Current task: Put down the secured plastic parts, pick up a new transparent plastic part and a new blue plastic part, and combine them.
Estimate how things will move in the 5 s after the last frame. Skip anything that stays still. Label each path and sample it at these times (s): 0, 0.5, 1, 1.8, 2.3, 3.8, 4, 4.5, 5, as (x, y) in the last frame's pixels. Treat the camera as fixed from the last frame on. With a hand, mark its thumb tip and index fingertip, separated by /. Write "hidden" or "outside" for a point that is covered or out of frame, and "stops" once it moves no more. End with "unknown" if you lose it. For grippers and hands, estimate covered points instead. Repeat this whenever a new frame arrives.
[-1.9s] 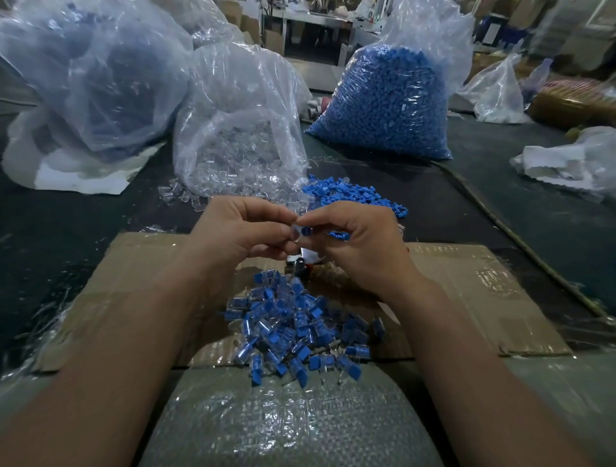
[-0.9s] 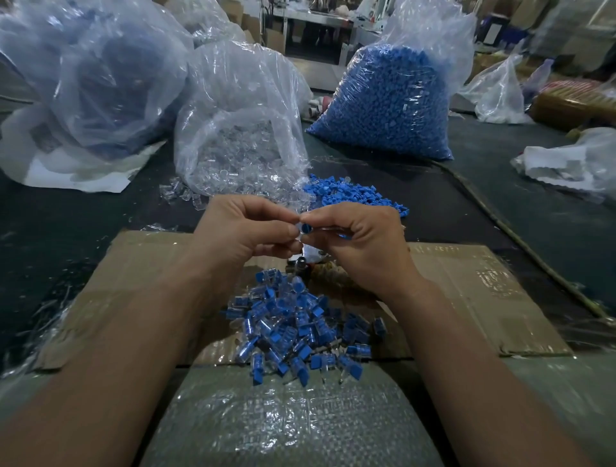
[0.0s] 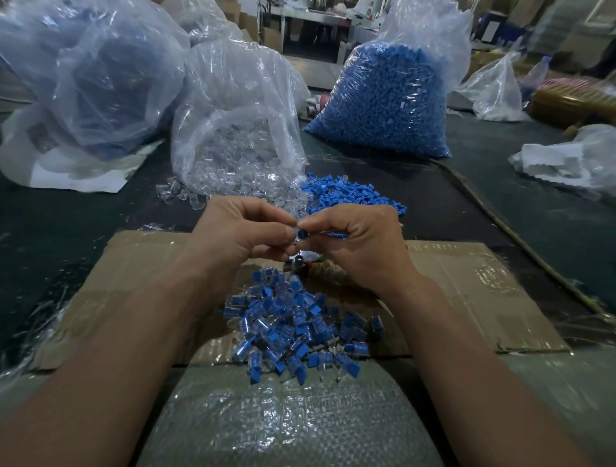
combined blue and clear plastic part: (299, 233) (303, 279) (338, 290) stops
small clear plastic part: hidden hidden hidden (262, 219) (281, 221) (291, 221) (291, 223) (294, 224) (298, 225)
left hand: (297, 240)/(300, 232) (293, 264)/(295, 262) (239, 214)/(235, 204) (271, 229)/(270, 214) (286, 216)/(278, 220) (294, 223)/(293, 219) (291, 225)/(292, 220) (290, 221)/(297, 221) (301, 231)/(299, 222)
right hand: (298, 239)/(296, 218) (336, 207)/(336, 198) (348, 204)/(347, 205) (346, 223)/(345, 219) (345, 225)/(343, 229) (288, 228)/(285, 209) (290, 240)/(285, 203) (295, 233)/(294, 205) (297, 234)/(296, 201)

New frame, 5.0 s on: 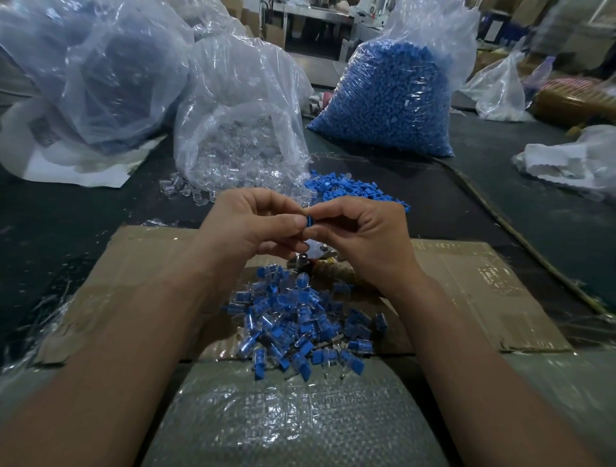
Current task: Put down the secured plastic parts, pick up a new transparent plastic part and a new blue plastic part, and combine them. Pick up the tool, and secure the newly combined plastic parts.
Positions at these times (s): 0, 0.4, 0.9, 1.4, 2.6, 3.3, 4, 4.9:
metal pliers with wrapped handle: (330, 266) (330, 266) (332, 263) (328, 242) (330, 218) (328, 222) (338, 245) (339, 260)
small clear plastic part: (303, 221) (308, 216) (292, 217) (290, 215) (290, 200) (289, 200) (298, 218) (298, 263)
small blue plastic part: (309, 221) (301, 219) (293, 209) (290, 207) (287, 196) (284, 197) hidden (296, 255)
left hand: (307, 228)/(304, 219) (297, 223)/(298, 218) (288, 214)/(289, 210) (285, 210)/(287, 206) (281, 200)/(285, 195) (279, 199)/(283, 195) (300, 220)/(300, 217) (238, 203)/(248, 195)
right hand: (301, 230)/(301, 198) (303, 227)/(305, 205) (358, 294)/(337, 243) (337, 252)/(326, 225) (323, 228)/(325, 220) (319, 230)/(325, 229) (331, 256)/(334, 239) (326, 268)/(325, 230)

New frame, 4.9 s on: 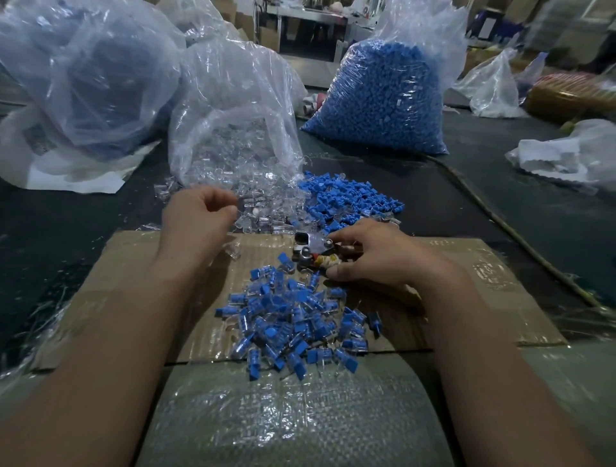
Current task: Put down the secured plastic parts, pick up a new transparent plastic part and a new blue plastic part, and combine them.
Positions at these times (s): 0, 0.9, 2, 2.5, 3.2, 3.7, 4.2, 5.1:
small clear plastic part: hidden hidden (281, 213) (287, 221) (293, 222) (297, 225) (300, 226) (293, 224)
small blue plastic part: hidden hidden hidden (351, 207) (304, 222) (305, 225) (305, 226) (299, 225)
left hand: (232, 205)/(242, 198) (254, 218)/(256, 213) (278, 216)/(284, 209) (284, 222)/(284, 220) (289, 225)/(290, 219) (299, 230)/(296, 225) (302, 231)/(297, 225) (294, 226)/(292, 223)
right hand: (321, 268)/(319, 230) (335, 232)/(336, 248) (333, 229)/(330, 225) (349, 209)/(338, 204) (288, 232)/(292, 215) (287, 240)/(295, 224) (289, 239)/(295, 222) (294, 238)/(290, 218)

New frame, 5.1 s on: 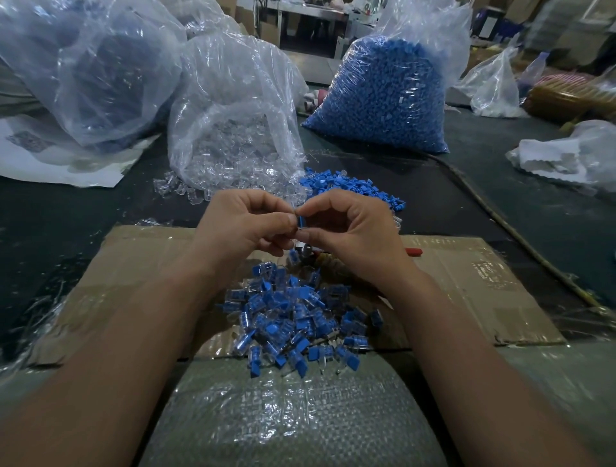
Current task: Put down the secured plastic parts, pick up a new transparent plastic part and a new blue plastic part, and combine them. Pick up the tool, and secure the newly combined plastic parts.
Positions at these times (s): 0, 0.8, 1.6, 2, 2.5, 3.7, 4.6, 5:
metal pliers with wrapped handle: (330, 260) (330, 260) (330, 260) (330, 260) (330, 260) (338, 244) (331, 213) (330, 217)
small clear plastic part: (295, 221) (298, 210) (295, 222) (295, 223) (297, 221) (291, 216) (288, 198) (287, 200)
small blue plastic part: (301, 221) (300, 218) (302, 218) (303, 217) (301, 220) (290, 208) (285, 194) (283, 195)
left hand: (296, 223)/(295, 219) (297, 217)/(298, 216) (285, 220)/(296, 217) (286, 222)/(297, 217) (296, 224)/(297, 220) (286, 216)/(284, 211) (279, 200)/(284, 196) (278, 199)/(283, 195)
right hand: (296, 235)/(292, 214) (300, 225)/(290, 203) (299, 228)/(293, 201) (299, 228)/(293, 199) (293, 232)/(290, 204) (357, 256)/(346, 252) (324, 226)/(324, 213) (320, 225)/(329, 220)

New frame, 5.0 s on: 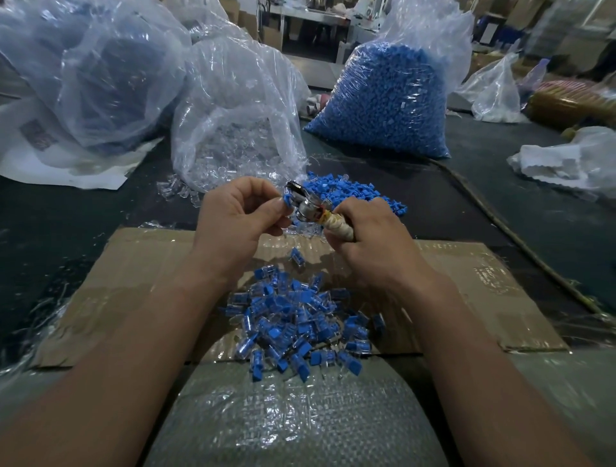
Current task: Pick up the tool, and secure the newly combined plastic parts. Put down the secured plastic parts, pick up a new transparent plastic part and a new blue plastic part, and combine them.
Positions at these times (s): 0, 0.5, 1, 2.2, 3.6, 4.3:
metal pliers with wrapped handle: (332, 221) (330, 226) (328, 226) (336, 258) (336, 268) (336, 268)
small clear plastic part: hidden hidden hidden hidden (261, 205) (288, 217)
left hand: (281, 203)/(285, 199) (280, 205)/(284, 203) (277, 206)/(283, 204) (285, 212)/(284, 223) (254, 217)/(269, 193) (291, 229)/(293, 208)
right hand: (322, 229)/(331, 224) (323, 236)/(332, 234) (323, 236)/(329, 238) (328, 284)/(333, 246) (354, 214)/(354, 207) (347, 226)/(346, 227)

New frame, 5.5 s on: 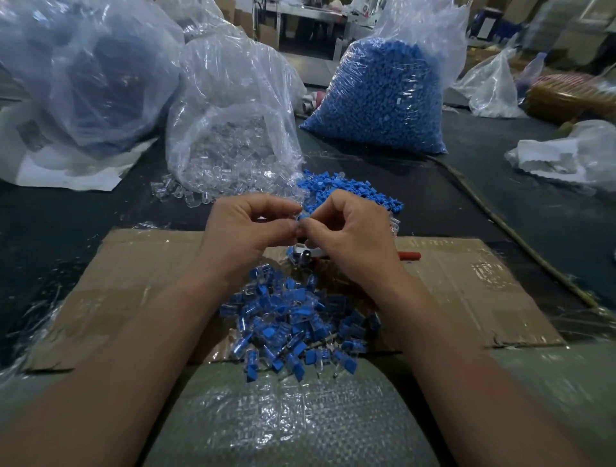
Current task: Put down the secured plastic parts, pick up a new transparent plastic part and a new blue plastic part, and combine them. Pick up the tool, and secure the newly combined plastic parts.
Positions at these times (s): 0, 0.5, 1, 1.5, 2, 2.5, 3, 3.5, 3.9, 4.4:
metal pliers with wrapped handle: (329, 265) (329, 265) (329, 265) (329, 265) (329, 265) (334, 252) (354, 201) (325, 217) stops
small clear plastic part: (297, 218) (296, 215) (297, 218) (298, 225) (287, 219) (283, 216) (283, 211) (284, 204) stops
small blue plastic part: (303, 217) (301, 213) (304, 217) (303, 225) (286, 211) (282, 209) (282, 204) (280, 199) (279, 198) (276, 196)
left hand: (300, 226)/(303, 210) (298, 224)/(297, 213) (293, 224)/(297, 219) (298, 232)/(298, 224) (282, 215)/(282, 214) (279, 213)/(279, 210) (276, 208)/(278, 205) (277, 201)/(279, 198) (274, 203)/(278, 198) (272, 199)/(276, 198)
right hand: (295, 220)/(308, 224) (290, 224)/(292, 203) (295, 228)/(294, 200) (297, 233)/(294, 213) (343, 269)/(340, 237) (349, 267)/(343, 255) (348, 211)/(354, 221) (327, 231)/(320, 212) (324, 230)/(330, 227) (321, 232)/(328, 231)

